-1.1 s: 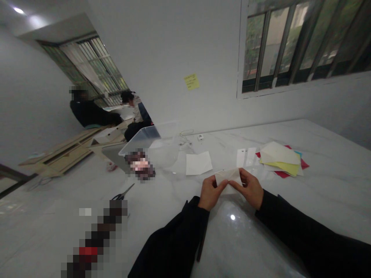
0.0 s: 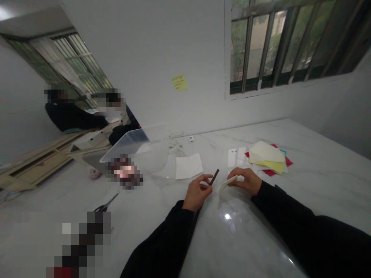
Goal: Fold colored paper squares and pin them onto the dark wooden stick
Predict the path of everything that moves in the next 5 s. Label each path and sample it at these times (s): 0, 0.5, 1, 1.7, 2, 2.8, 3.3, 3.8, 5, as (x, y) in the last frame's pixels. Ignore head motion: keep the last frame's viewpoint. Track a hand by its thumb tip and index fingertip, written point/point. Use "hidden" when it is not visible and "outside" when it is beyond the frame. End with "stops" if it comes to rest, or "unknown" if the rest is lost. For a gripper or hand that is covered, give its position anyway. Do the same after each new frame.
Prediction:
cream paper square: (230, 181) (234, 177) (233, 176) (231, 178) (231, 178) (231, 178) (230, 180) (231, 179) (220, 165)
dark wooden stick: (199, 211) (205, 208) (205, 209) (200, 212) (194, 209) (194, 209) (193, 210) (193, 216) (189, 213)
left hand: (212, 188)/(214, 177) (221, 192)/(222, 181) (222, 193)/(222, 183) (210, 183)/(207, 171) unknown
right hand: (229, 183)/(228, 181) (233, 174)/(230, 177) (231, 176)/(231, 175) (233, 179)/(229, 178) (232, 179)/(230, 178) (231, 179)/(230, 178) (232, 180)/(229, 179) (231, 180)/(229, 179) (232, 175)/(233, 165)

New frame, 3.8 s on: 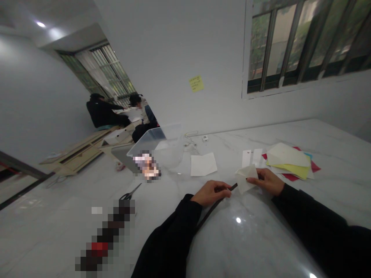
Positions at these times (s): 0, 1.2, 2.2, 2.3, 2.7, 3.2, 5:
cream paper square: (246, 178) (235, 163) (235, 164) (234, 164) (235, 164) (233, 161) (238, 167)
left hand: (232, 193)/(234, 191) (224, 179)/(225, 186) (225, 182)/(225, 188) (225, 181)/(224, 187) (225, 180)/(224, 186) (224, 179)/(223, 186) (227, 183)/(225, 189)
right hand: (247, 180)/(244, 178) (248, 174)/(249, 165) (243, 192)/(236, 184) (242, 203)/(236, 202) (251, 170)/(255, 156) (227, 229)/(221, 227) unknown

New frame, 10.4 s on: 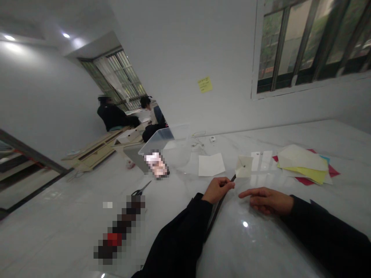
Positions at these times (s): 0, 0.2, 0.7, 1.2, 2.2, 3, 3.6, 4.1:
right hand: (250, 200)/(240, 196) (257, 181)/(255, 171) (262, 173)/(270, 159) (263, 172)/(273, 159) (246, 214)/(235, 212) (263, 170)/(265, 156) (261, 186)/(255, 187) (267, 237)/(246, 230)

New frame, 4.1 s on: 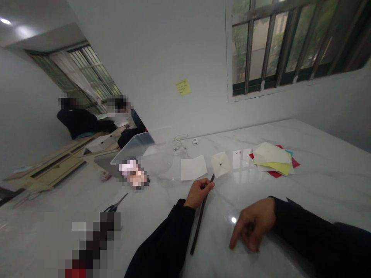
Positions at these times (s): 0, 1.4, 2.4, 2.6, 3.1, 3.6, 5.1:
right hand: (245, 237)/(228, 232) (245, 221)/(231, 221) (242, 214)/(234, 216) (236, 198)/(229, 197) (235, 168)/(235, 156) (230, 208)/(221, 212) (228, 186)/(223, 180)

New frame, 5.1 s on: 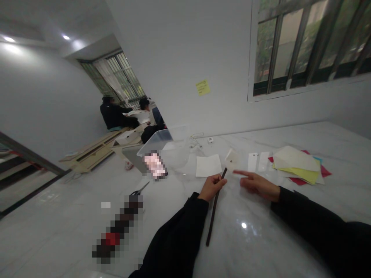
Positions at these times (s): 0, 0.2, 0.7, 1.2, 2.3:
right hand: (243, 185)/(238, 179) (256, 229)/(247, 233) (255, 165)/(253, 158) (249, 194)/(246, 197) (242, 171)/(242, 181)

